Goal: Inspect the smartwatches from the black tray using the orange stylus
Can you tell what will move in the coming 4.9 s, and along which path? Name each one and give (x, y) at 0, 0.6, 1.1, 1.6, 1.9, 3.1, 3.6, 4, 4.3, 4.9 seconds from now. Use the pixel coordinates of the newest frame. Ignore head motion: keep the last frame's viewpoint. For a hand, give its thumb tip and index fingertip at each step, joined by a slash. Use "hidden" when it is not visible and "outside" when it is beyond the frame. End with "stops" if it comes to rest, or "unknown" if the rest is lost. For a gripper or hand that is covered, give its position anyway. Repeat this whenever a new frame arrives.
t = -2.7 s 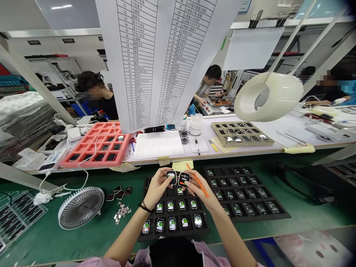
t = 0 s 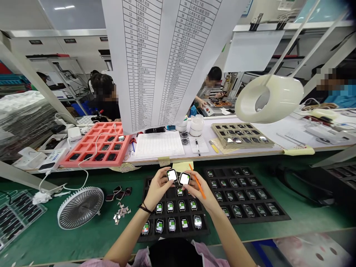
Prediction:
smartwatch: (172, 176) (172, 181) (170, 180) (171, 177) (171, 176) (169, 176) (169, 177) (174, 183) stops
left hand: (174, 179)/(171, 169) (174, 177)/(172, 175) (174, 178)/(171, 174) (171, 176)/(171, 170) (174, 179)/(171, 170) (172, 178)/(170, 168) (173, 180)/(169, 168) (179, 188)/(176, 174) (176, 184)/(174, 171) (179, 191)/(177, 172)
right hand: (185, 184)/(185, 174) (186, 180)/(186, 178) (185, 182)/(186, 177) (188, 179)/(186, 173) (183, 184)/(186, 175) (190, 177)/(185, 173) stops

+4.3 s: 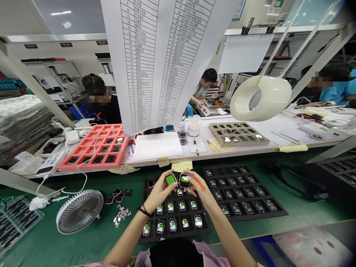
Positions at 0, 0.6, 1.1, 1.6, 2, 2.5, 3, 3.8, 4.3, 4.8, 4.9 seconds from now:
orange stylus: (197, 181) (197, 181) (195, 187) (201, 190) (200, 190) (198, 190) (213, 192) (215, 193) (214, 195) (214, 194) (219, 194)
smartwatch: (171, 180) (172, 182) (179, 187) (180, 190) (180, 190) (180, 191) (176, 186) (176, 185) (177, 187) stops
smartwatch: (184, 180) (184, 181) (184, 184) (186, 188) (185, 188) (185, 188) (181, 183) (181, 183) (183, 184) stops
left hand: (176, 183)/(173, 170) (179, 189)/(176, 171) (179, 190)/(185, 176) (180, 194)/(183, 178) (179, 193)/(183, 178) (180, 194)/(181, 175) (178, 192)/(170, 172) (177, 191)/(173, 173) (179, 193)/(174, 174) (179, 193)/(177, 175) (180, 193)/(177, 175)
right hand: (188, 176)/(183, 172) (188, 177)/(183, 173) (185, 184)/(180, 175) (187, 188)/(180, 180) (186, 189)/(180, 179) (185, 189)/(179, 176) (214, 183)/(198, 195) (212, 180)/(196, 193) (211, 182)/(196, 197) (210, 182)/(196, 196) (214, 181)/(199, 195)

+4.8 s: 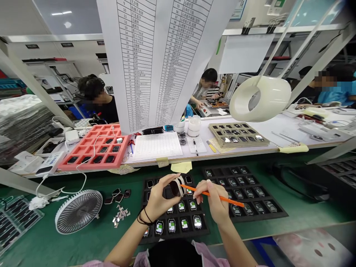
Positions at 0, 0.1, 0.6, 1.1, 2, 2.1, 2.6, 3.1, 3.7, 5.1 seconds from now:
orange stylus: (212, 195) (218, 195) (214, 191) (201, 185) (194, 187) (193, 187) (193, 187) (195, 183) (200, 175) (200, 178)
smartwatch: (176, 188) (178, 187) (177, 185) (168, 191) (161, 194) (161, 194) (161, 194) (161, 194) hidden hidden
smartwatch: (182, 185) (183, 184) (182, 182) (172, 190) hidden hidden hidden hidden hidden hidden
smartwatch: hidden hidden hidden (180, 191) (180, 191) (180, 191) (181, 191) (182, 192) (179, 177) (177, 178)
smartwatch: (189, 191) (189, 191) (189, 191) (189, 191) (189, 191) (189, 191) (190, 188) (191, 183) (192, 172) (189, 177)
left hand: (178, 194)/(176, 175) (178, 194)/(176, 175) (179, 193)/(175, 174) (171, 195)/(172, 186) (175, 196)/(180, 189) (174, 197)/(180, 190) (182, 195)/(181, 187) (185, 192)/(184, 189) (181, 181)/(178, 172) (177, 177)/(177, 171)
right hand: (209, 183)/(194, 197) (213, 182)/(197, 196) (210, 179)/(197, 192) (197, 179)/(192, 182) (189, 186)/(189, 185) (187, 186)/(188, 185) (186, 185)/(187, 185) (195, 179)/(191, 183) (192, 175)/(192, 168) (192, 176)/(188, 170)

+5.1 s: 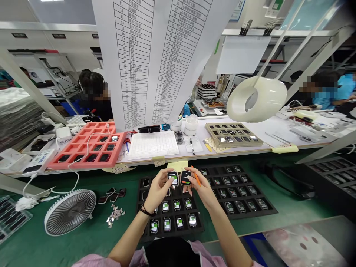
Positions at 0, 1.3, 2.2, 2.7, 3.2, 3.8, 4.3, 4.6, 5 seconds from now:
right hand: (188, 176)/(184, 170) (186, 185)/(185, 168) (188, 177)/(185, 168) (190, 175)/(185, 168) (190, 175)/(185, 168) (190, 174)/(183, 171) (184, 182)/(184, 167) (187, 176)/(183, 171) (184, 177)/(182, 169)

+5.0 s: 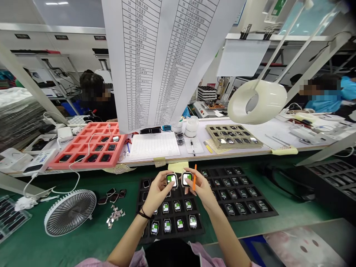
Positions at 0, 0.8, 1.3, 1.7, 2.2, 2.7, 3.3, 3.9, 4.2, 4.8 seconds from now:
orange stylus: (195, 178) (196, 178) (192, 178) (192, 178) (194, 179) (187, 183) (192, 189) (191, 186) (215, 187) (218, 193)
smartwatch: (172, 180) (171, 184) (172, 178) (169, 182) (175, 182) (178, 187) (180, 192) (181, 192) (176, 185) (177, 186)
smartwatch: (187, 179) (188, 181) (185, 179) (184, 181) (185, 182) (183, 185) (186, 190) (186, 190) (181, 182) (183, 184)
left hand: (175, 181)/(173, 174) (172, 175)/(173, 178) (176, 181)/(173, 171) (171, 174)/(171, 176) (180, 189)/(177, 173) (178, 192)/(183, 181) (184, 196)/(187, 182) (184, 194)/(188, 182) (180, 190)/(179, 174) (182, 192)/(181, 176)
right hand: (186, 178)/(183, 169) (186, 174)/(182, 173) (181, 185)/(181, 169) (184, 180)/(180, 171) (188, 175)/(182, 170) (180, 185)/(177, 175) (185, 192)/(178, 181) (184, 194)/(180, 179) (217, 181)/(198, 178) (213, 188)/(197, 189)

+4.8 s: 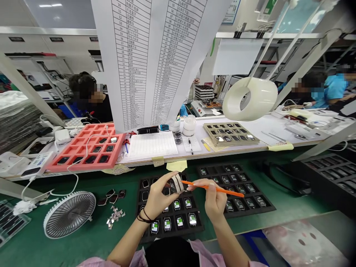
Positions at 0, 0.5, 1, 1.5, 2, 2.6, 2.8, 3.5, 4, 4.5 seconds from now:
orange stylus: (213, 188) (212, 193) (209, 190) (209, 190) (210, 190) (191, 182) (193, 182) (196, 176) (193, 183) (189, 195)
smartwatch: (175, 184) (174, 184) (175, 184) (175, 185) (176, 185) (176, 183) (173, 183) (168, 174) (177, 189) (176, 192)
smartwatch: (180, 182) (179, 182) (180, 182) (180, 182) (181, 183) (181, 180) (180, 181) (186, 178) (187, 188) (186, 190)
left hand: (179, 189)/(178, 174) (177, 190)/(177, 174) (176, 189)/(177, 174) (175, 189)/(178, 174) (175, 190)/(179, 174) (178, 187)/(180, 175) (183, 188)/(182, 173) (173, 179)/(167, 166) (177, 193)/(178, 186) (155, 203)/(158, 199)
right hand: (209, 184)/(193, 186) (205, 186)/(190, 188) (203, 185)/(189, 189) (203, 185)/(189, 189) (205, 184)/(191, 188) (180, 182)/(189, 183) (181, 181)/(190, 183) (187, 176)/(194, 182) (184, 180)/(186, 185) (188, 187)/(184, 198)

